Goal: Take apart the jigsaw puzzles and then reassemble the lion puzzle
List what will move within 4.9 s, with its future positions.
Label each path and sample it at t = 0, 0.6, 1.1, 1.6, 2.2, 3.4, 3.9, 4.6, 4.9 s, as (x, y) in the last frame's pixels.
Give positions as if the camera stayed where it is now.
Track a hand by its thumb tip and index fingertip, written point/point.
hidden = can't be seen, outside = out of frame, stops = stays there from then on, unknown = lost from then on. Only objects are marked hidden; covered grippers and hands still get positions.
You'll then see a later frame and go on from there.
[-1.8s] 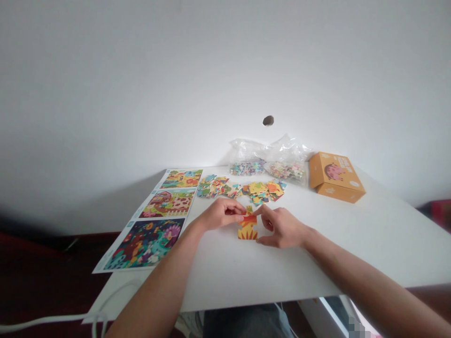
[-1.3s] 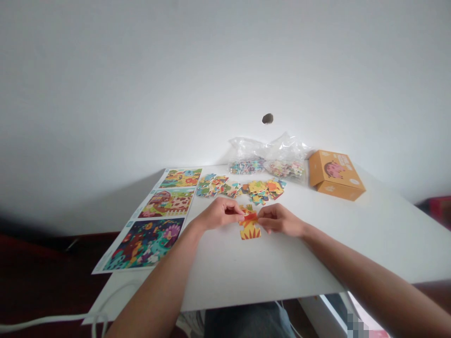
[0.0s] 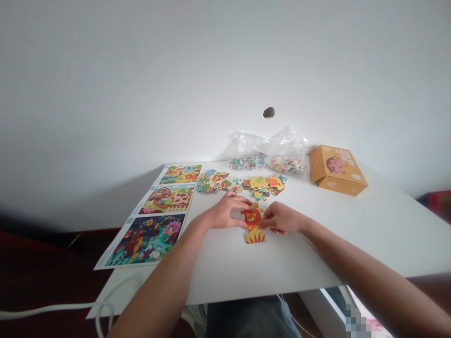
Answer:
right hand: (262, 226)/(271, 231) (264, 228)/(261, 221) stops

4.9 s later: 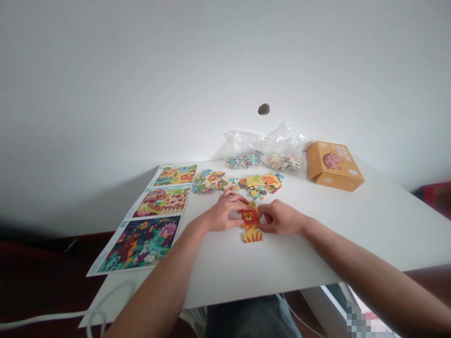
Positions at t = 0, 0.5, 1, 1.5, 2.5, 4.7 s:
pile of mostly yellow puzzle pieces: (261, 184) (261, 184) (261, 184) (261, 184) (260, 184) (273, 178)
left hand: (244, 223)/(253, 215) (245, 224)/(252, 212) (245, 222)/(249, 218) (250, 227)/(254, 209) (242, 211)/(247, 202) (229, 191)/(224, 183)
right hand: (260, 227)/(259, 223) (261, 223)/(253, 214) (260, 226)/(250, 224) (269, 194)/(265, 192) (271, 188)/(271, 176) (218, 179)/(223, 170)

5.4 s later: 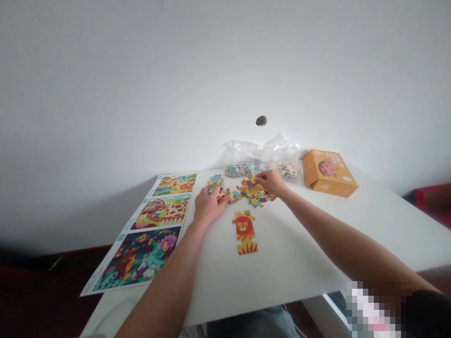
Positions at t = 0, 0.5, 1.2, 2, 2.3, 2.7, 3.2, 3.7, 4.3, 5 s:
pile of mostly yellow puzzle pieces: (256, 192) (252, 194) (255, 192) (262, 188) (263, 190) (263, 192) (268, 191) (269, 190) (265, 189) (263, 189)
left hand: (228, 196)/(219, 184) (224, 194)/(229, 186) (242, 208)/(244, 200) (220, 193)/(214, 184) (228, 192)/(221, 178) (224, 197)/(225, 186) (227, 200)/(232, 194) (222, 198)/(223, 189) (224, 196)/(223, 186) (226, 194)/(229, 191)
right hand: (257, 179)/(255, 183) (263, 191)/(260, 187) (256, 195)/(257, 191) (264, 187)/(266, 182) (269, 187)/(270, 184) (258, 198)/(253, 191) (253, 206)/(248, 200) (262, 201)/(254, 193) (265, 190)/(268, 184) (275, 189)/(276, 185)

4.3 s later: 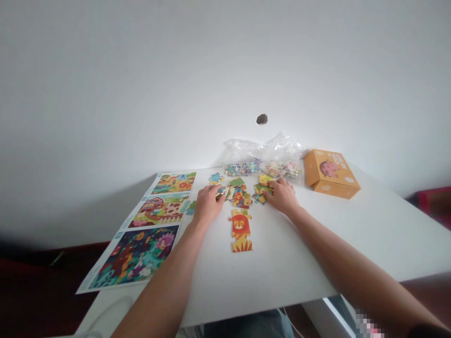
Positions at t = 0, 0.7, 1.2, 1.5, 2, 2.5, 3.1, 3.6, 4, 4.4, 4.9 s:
lion face puzzle piece: (240, 223) (240, 223) (240, 223) (240, 223) (240, 223) (237, 230) stops
yellow lion body puzzle piece: (242, 244) (242, 244) (242, 244) (242, 244) (242, 244) (234, 253) (234, 253) (234, 253) (233, 252) (237, 255) (236, 255)
pile of blue and multicolored puzzle pieces: (222, 192) (226, 194) (228, 196) (224, 196) (209, 198) (205, 200) stops
left hand: (223, 195)/(222, 185) (225, 193)/(228, 191) (227, 204)/(234, 186) (215, 205)/(231, 191) (235, 212)/(239, 207) (237, 221)/(240, 217) (241, 213)/(241, 191) (244, 213)/(244, 190) (240, 222)/(244, 218) (243, 216)/(245, 194) (245, 213)/(246, 193)
right hand: (265, 190)/(268, 184) (275, 189)/(276, 185) (244, 207)/(237, 193) (249, 201)/(246, 193) (255, 200)/(254, 197) (249, 207)/(248, 194) (252, 208)/(244, 191) (256, 192)/(255, 184) (260, 190)/(259, 186) (258, 192)/(256, 189) (256, 195)/(253, 191)

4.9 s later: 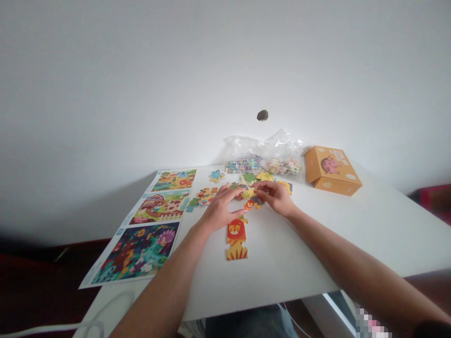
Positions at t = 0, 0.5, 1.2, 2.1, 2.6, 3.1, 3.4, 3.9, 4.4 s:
lion cub puzzle piece: (252, 199) (252, 200) (255, 215) (252, 219) (252, 214) (254, 211) (257, 215) (252, 219) (251, 220)
left hand: (245, 210)/(246, 190) (245, 210)/(246, 191) (238, 214)/(247, 202) (242, 219)/(250, 211) (242, 213)/(247, 206) (239, 214)/(245, 196) (237, 223)/(240, 214) (238, 222)/(244, 212) (239, 222)/(242, 220)
right hand: (256, 192)/(253, 188) (256, 193)/(253, 188) (255, 208)/(251, 203) (255, 212)/(252, 211) (252, 204)/(251, 203) (256, 221)/(251, 200) (259, 228)/(254, 206) (253, 232)/(248, 211) (252, 235)/(248, 215)

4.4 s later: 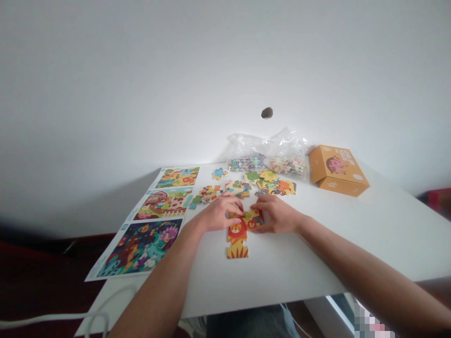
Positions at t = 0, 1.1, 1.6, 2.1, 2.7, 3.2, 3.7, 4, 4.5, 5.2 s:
left hand: (241, 221)/(245, 219) (241, 220)/(246, 219) (241, 220)/(245, 220) (240, 220)/(246, 221) (243, 217)/(248, 219) (243, 218)/(247, 220) (244, 217)/(248, 221) (245, 212)/(248, 214) (242, 208)/(245, 209) (244, 208)/(248, 210)
right hand: (255, 234)/(251, 214) (256, 231)/(246, 217) (255, 231)/(246, 217) (256, 226)/(247, 220) (263, 224)/(252, 226) (268, 215)/(260, 216) (295, 184)/(290, 180) (294, 184)/(291, 179) (282, 193)/(290, 187) (289, 183)/(289, 181)

